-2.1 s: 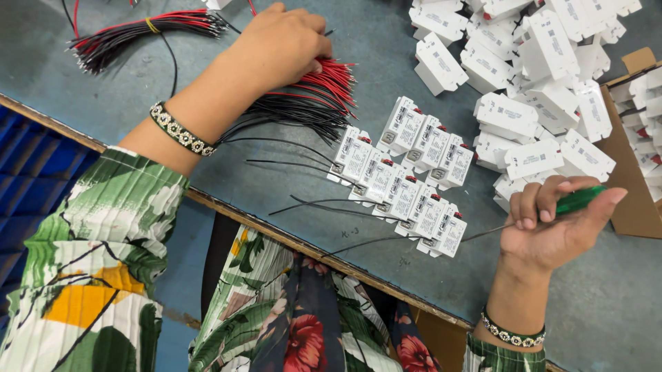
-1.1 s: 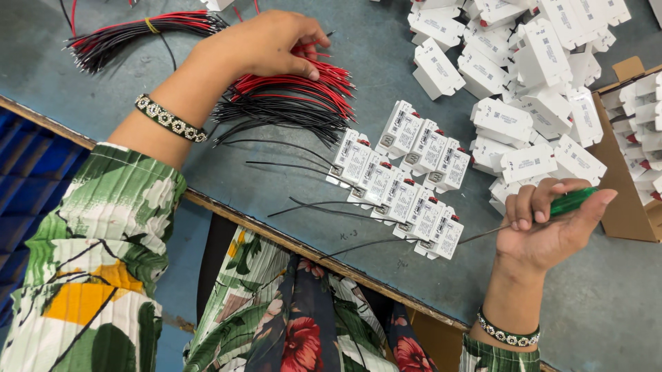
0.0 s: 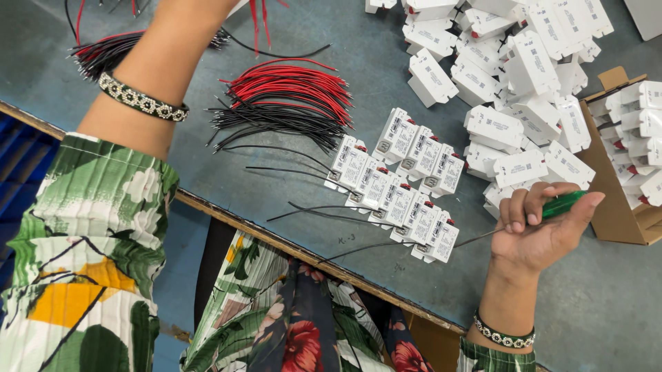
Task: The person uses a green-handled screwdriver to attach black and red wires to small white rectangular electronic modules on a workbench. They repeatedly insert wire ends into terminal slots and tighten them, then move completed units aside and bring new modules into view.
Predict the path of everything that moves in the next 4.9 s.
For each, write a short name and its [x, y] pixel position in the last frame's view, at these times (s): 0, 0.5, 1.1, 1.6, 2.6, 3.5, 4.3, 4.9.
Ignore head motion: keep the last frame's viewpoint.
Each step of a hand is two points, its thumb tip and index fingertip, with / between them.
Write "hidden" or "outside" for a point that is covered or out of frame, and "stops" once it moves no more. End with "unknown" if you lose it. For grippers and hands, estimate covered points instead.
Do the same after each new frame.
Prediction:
green-handled screwdriver: [536, 214] [502, 206] [386, 137] [440, 219] [519, 296] [519, 290] [500, 296] [521, 277]
small bunch of red wires: [254, 8] [329, 34] [370, 89] [280, 152] [365, 240] [364, 242] [360, 247] [347, 226]
left hand: outside/[308, 6] outside [355, 49]/[374, 39] [298, 129]/[321, 129] [387, 250]/[378, 235] [389, 252]/[378, 233] [391, 258]/[385, 246] [373, 229]/[372, 221]
right hand: [603, 206]/[544, 207] [519, 161]/[494, 169] [361, 125]/[349, 146] [475, 167]/[423, 167] [590, 312]/[530, 300] [637, 350]/[525, 300] [592, 364]/[508, 298] [653, 343]/[545, 290]

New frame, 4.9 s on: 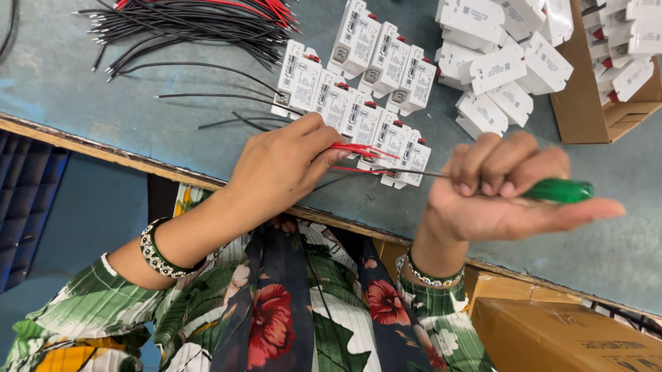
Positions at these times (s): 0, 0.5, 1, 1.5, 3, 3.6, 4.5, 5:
green-handled screwdriver: [496, 184] [475, 161] [470, 173] [477, 178] [469, 191] [456, 190] [458, 150] [448, 160]
small bunch of red wires: [310, 155] [287, 161] [288, 150] [287, 159] [285, 156] [285, 155] [261, 129] [272, 139]
left hand: [341, 154]/[338, 145] [334, 177]/[331, 142] [340, 154]/[323, 139] [341, 169]/[332, 153] [337, 163]/[328, 148] [346, 162]/[332, 149] [324, 125]/[311, 110] [328, 141]/[314, 128]
right hand: [619, 228]/[520, 193] [591, 184]/[491, 164] [591, 202]/[482, 181] [593, 209]/[487, 184] [573, 238]/[473, 193] [545, 231]/[455, 193] [581, 174]/[467, 157] [562, 190]/[458, 163]

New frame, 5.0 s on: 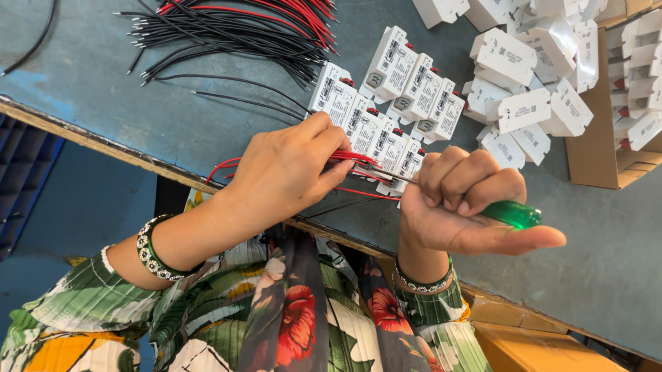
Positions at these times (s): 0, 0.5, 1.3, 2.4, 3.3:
green-handled screwdriver: [465, 200] [466, 207] [460, 203] [449, 173] [427, 178]
small bunch of red wires: [295, 160] [295, 166] [292, 163] [245, 141] [250, 145]
left hand: [350, 168]/[338, 153] [349, 170]/[336, 158] [364, 176]/[346, 159] [309, 141]/[303, 131] [309, 145]/[313, 135]
right hand: [574, 246]/[474, 204] [567, 259]/[471, 208] [561, 252]/[466, 204] [562, 217]/[461, 177] [525, 223]/[431, 177]

